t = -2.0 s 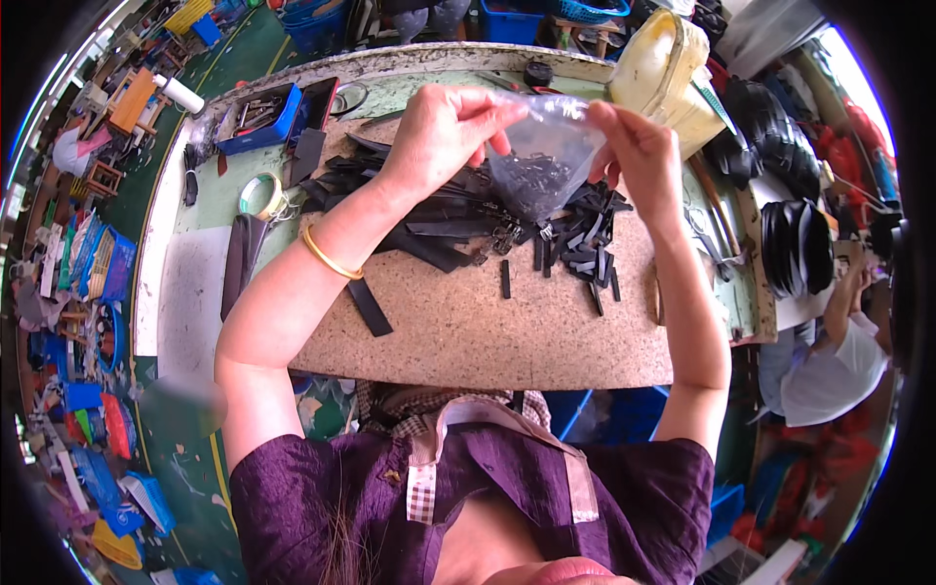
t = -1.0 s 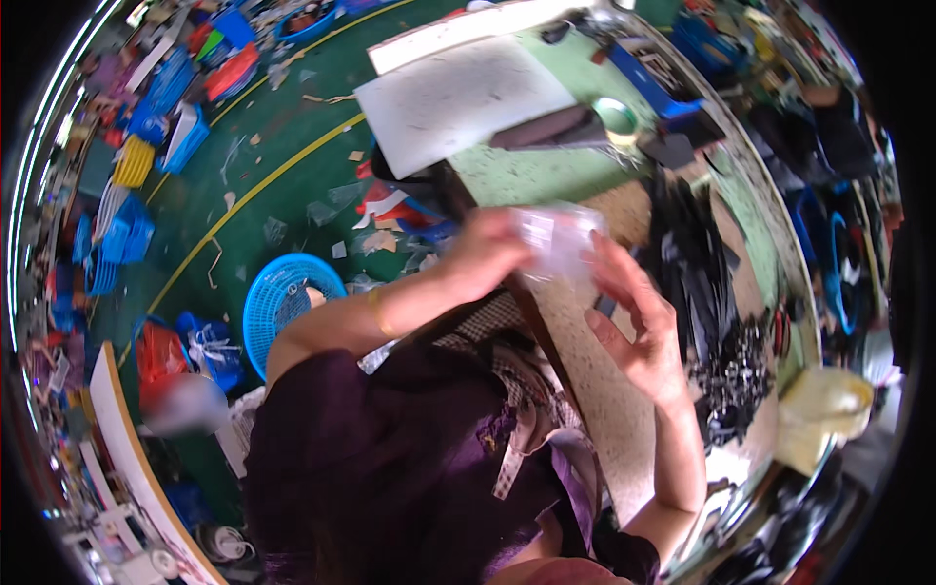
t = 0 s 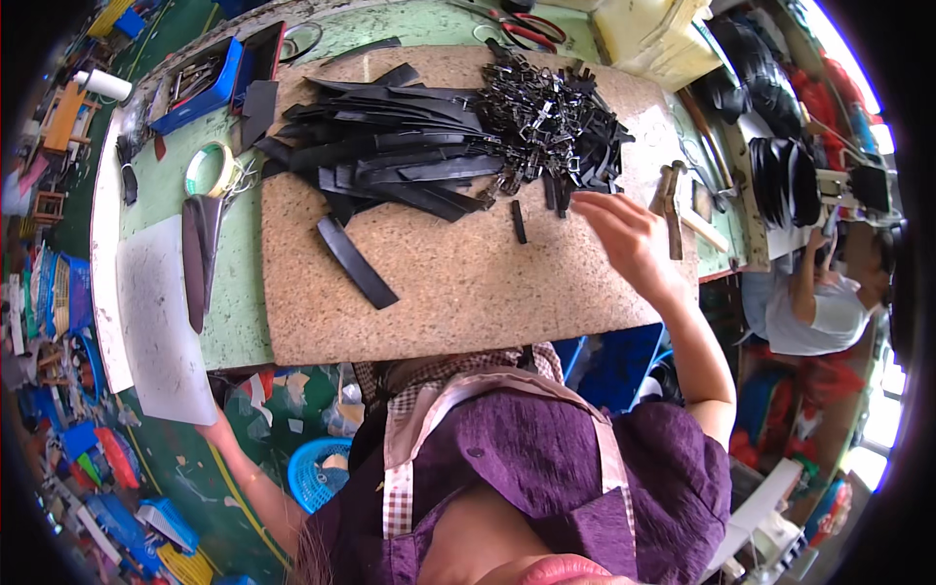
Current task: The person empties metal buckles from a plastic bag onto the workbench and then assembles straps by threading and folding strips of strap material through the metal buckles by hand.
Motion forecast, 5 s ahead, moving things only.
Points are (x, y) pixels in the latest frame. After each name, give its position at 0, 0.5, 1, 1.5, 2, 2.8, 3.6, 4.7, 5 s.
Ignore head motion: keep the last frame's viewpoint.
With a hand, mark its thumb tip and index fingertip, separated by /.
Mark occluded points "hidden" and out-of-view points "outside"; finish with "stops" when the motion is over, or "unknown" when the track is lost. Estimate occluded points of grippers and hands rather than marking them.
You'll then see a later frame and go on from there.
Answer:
metal chain buckle: hidden hidden (492, 212) (530, 282) (535, 290) (506, 292) (530, 279) (531, 295) (532, 297)
wide black strap: (357, 262) (357, 262) (357, 262) (357, 262) (357, 262) (346, 269) (507, 280) (503, 287) (504, 290)
short narrow black strip: (518, 221) (507, 229) (555, 221) (555, 287) (543, 275) (507, 261) (522, 278) (521, 292) (521, 293)
left hand: (204, 395)/(192, 392) (433, 238)/(438, 223) (500, 229)/(505, 192) (519, 272)/(511, 261) (527, 295)/(520, 280) (333, 238)/(316, 203) (463, 287)/(443, 241) (503, 296)/(489, 276) (503, 302)/(490, 276)
right hand: (596, 218)/(582, 204) (541, 246)/(543, 235) (563, 228)/(556, 215) (554, 293)/(551, 279) (543, 292)/(546, 279) (518, 265)/(507, 254) (529, 286)/(518, 271) (530, 303)/(545, 281) (526, 304)/(544, 283)

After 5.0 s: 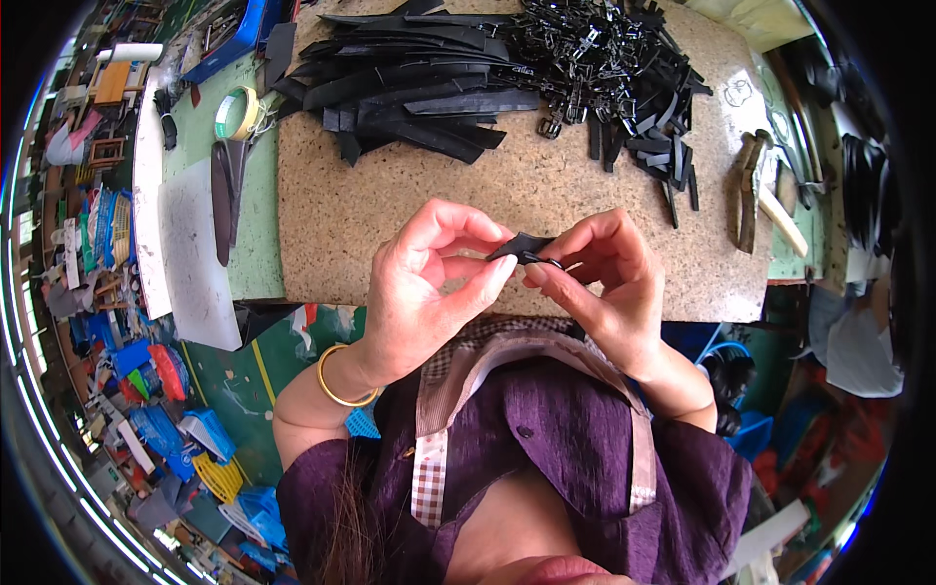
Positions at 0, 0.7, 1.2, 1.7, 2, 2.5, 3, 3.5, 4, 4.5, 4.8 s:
metal chain buckle: (547, 263) (562, 267) (547, 287) (532, 306) (540, 312) (551, 265) (561, 219) (556, 231) (567, 257) (599, 254) (617, 260)
wide black strap: (524, 247) (536, 254) (546, 260) (523, 288) (524, 292) (544, 249) (564, 206) (551, 225) (568, 244) (593, 237) (611, 246)
short narrow black strip: (528, 257) (536, 258) (532, 256) (519, 270) (512, 277) hidden hidden hidden hidden hidden hidden
short narrow black strip: (671, 205) (671, 205) (671, 205) (671, 205) (671, 205) (671, 205) (671, 205) (646, 216) (643, 252) (630, 279) (626, 262)
short narrow black strip: hidden hidden hidden hidden hidden hidden hidden hidden (663, 235) (663, 213) (663, 213)
left hand: (507, 264)/(492, 231) (511, 265)/(509, 236) (514, 287)/(516, 260) (493, 283)/(507, 276) (486, 272)/(494, 263) (534, 277)/(554, 267) (534, 179)/(566, 163) (555, 215)/(568, 187) (574, 233)/(594, 234) (597, 239)/(601, 227) (604, 266)/(605, 242)
right hand: (538, 271)/(565, 247) (533, 263)/(544, 249) (538, 266)/(549, 252) (540, 293)/(537, 273) (552, 290)/(550, 280) (567, 310)/(564, 291) (578, 276)/(578, 253) (657, 226)/(660, 215) (653, 283)/(654, 267) (633, 298)/(643, 284) (625, 271)/(636, 257)

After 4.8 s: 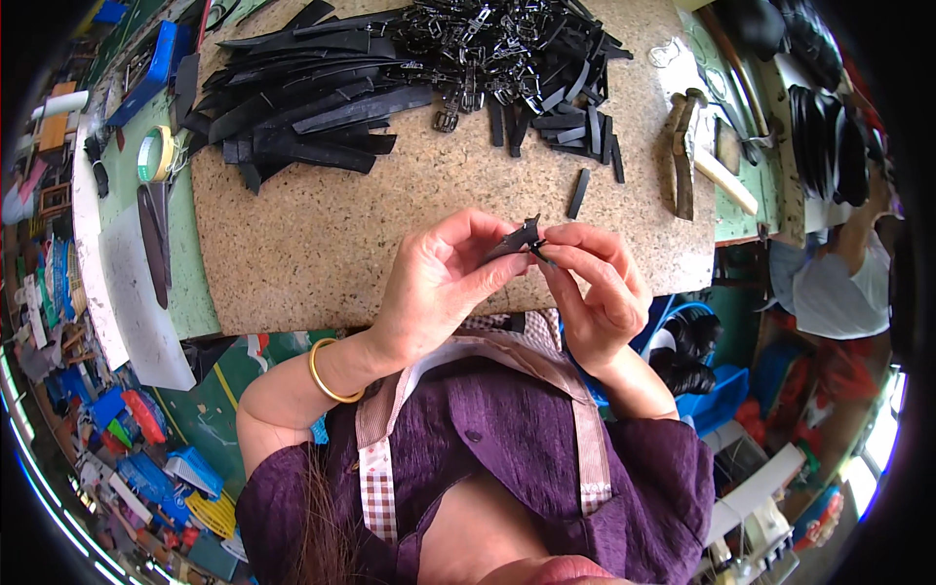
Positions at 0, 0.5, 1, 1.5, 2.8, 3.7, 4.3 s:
metal chain buckle: (532, 252) (517, 257) (501, 291) (482, 299) hidden (470, 295) hidden
wide black strap: (507, 244) (492, 249) (479, 252) (466, 264) (487, 283) (463, 291) (484, 290)
short narrow black strip: (541, 253) (532, 243) (519, 284) hidden (458, 274) (451, 283) (447, 289)
left hand: (518, 261)/(517, 234) (507, 264)/(504, 236) (497, 255)/(496, 226) (443, 256)/(444, 243) (450, 295)/(453, 282) (428, 290)/(441, 280) (442, 285)/(452, 277)
right hand: (544, 261)/(550, 246) (535, 261)/(539, 249) (520, 291)/(526, 271) (489, 292)/(520, 257) (468, 278)/(483, 264) (481, 287)/(463, 281) (473, 310)/(470, 293)

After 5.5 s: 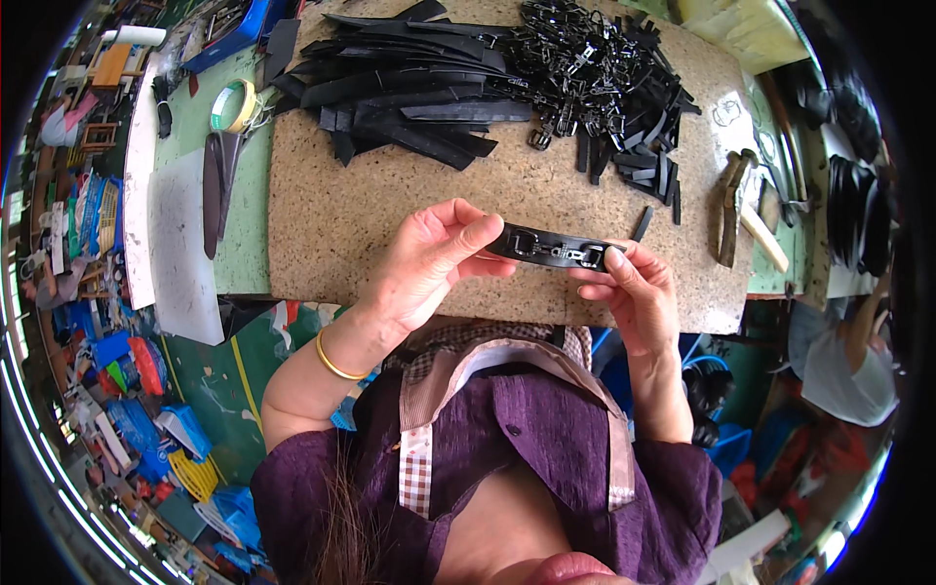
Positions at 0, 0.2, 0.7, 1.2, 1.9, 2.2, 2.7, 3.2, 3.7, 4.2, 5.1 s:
metal chain buckle: (556, 252) (565, 253) (702, 150) (726, 100) stops
wide black strap: (553, 249) (559, 250) (689, 145) (724, 97) stops
short narrow black strip: (642, 224) (642, 224) (642, 224) (642, 224) (642, 224) (631, 234) (634, 240) (598, 238) (560, 241) (564, 240) (555, 202)
metal chain buckle: (544, 132) (544, 132) (544, 132) (544, 132) (544, 132) (544, 132) (555, 153) (542, 227) (556, 235) (553, 249) (538, 241)
left hand: (489, 222)/(489, 229) (498, 216)/(503, 221) (657, 107)/(656, 97) (666, 149)/(680, 143) (468, 204)/(479, 193) (516, 134)/(523, 119) (545, 168)/(558, 145) (533, 234)/(533, 213) (544, 251)/(546, 230) (542, 256)/(545, 236) (509, 186)/(503, 160)
right hand: (613, 253)/(598, 246) (621, 253)/(606, 247) (747, 168)/(735, 148) (753, 195)/(765, 169) (718, 220)/(710, 196) (663, 237)/(645, 223) (648, 250)/(646, 235) (601, 259)/(605, 240) (573, 259)/(576, 245) (563, 257)/(568, 238) (559, 217)/(553, 196)

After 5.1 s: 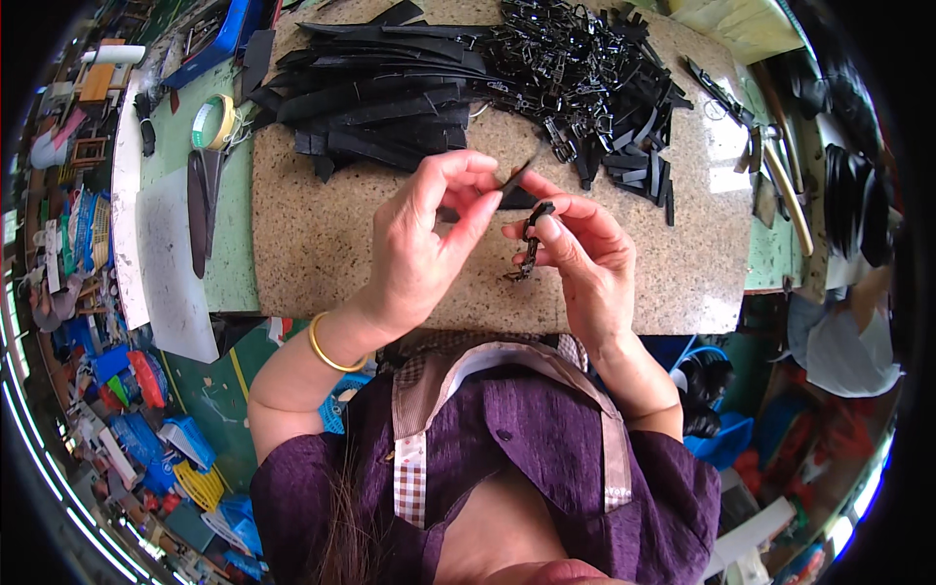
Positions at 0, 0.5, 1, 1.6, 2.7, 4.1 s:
short narrow black strip: (543, 211) (521, 214) (520, 234) (491, 280) hidden (517, 285)
metal chain buckle: (526, 252) (512, 255) (528, 274) (536, 293) (513, 274) (545, 318)
wide black strap: (515, 175) (466, 204) (494, 226) (472, 250) (479, 273) (536, 305)
left hand: (494, 195)/(487, 169) (459, 210)/(447, 173) (485, 269)/(479, 220) (453, 245)/(451, 217) (474, 286)/(464, 243) (494, 283)/(509, 276)
right hand: (547, 227)/(540, 204) (527, 232)/(517, 205) (525, 252)/(516, 233) (501, 285)/(498, 265) (497, 274)/(506, 260) (555, 310)/(549, 293)

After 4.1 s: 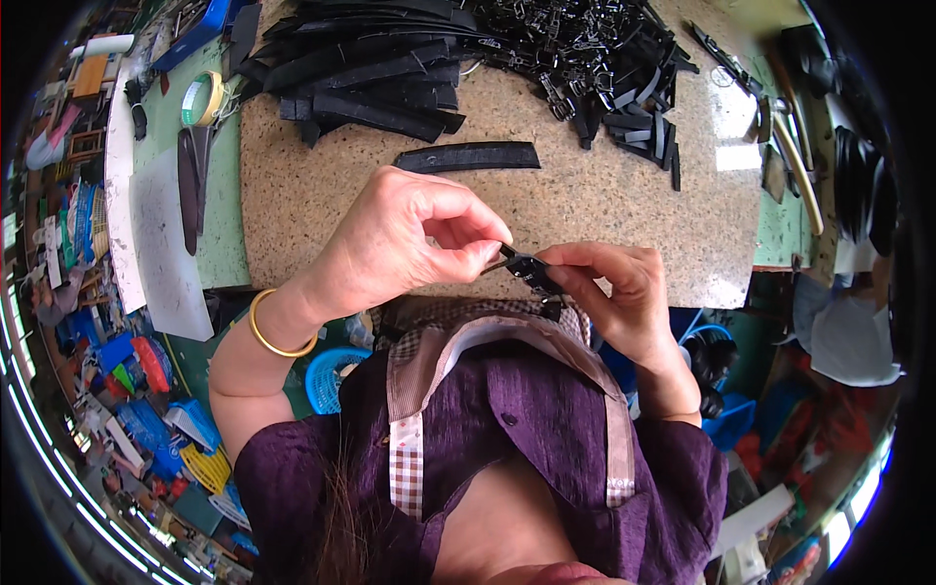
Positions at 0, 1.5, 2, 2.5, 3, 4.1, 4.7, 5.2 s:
metal chain buckle: (538, 285) (524, 220) (562, 224) (552, 214) (550, 211) (547, 194) (570, 211) (570, 224)
wide black strap: (529, 272) (519, 192) (548, 214) (533, 201) (530, 205) (525, 180) (542, 209) (544, 209)
short narrow black strip: hidden hidden hidden hidden (673, 169) (579, 213) (580, 194) (581, 207)
left hand: (483, 248)/(498, 240) (521, 166)/(559, 159) (561, 207)/(572, 202) (551, 200)/(560, 196) (548, 184)/(559, 184) (544, 184)/(548, 171) (563, 219)/(565, 187) (563, 227)/(568, 191)
right hand: (550, 278)/(543, 259) (684, 170)/(688, 155) (681, 138)/(684, 143) (675, 165)/(677, 157) (661, 219)/(657, 203) (585, 245)/(591, 226) (586, 216)/(589, 197) (577, 224)/(585, 198)

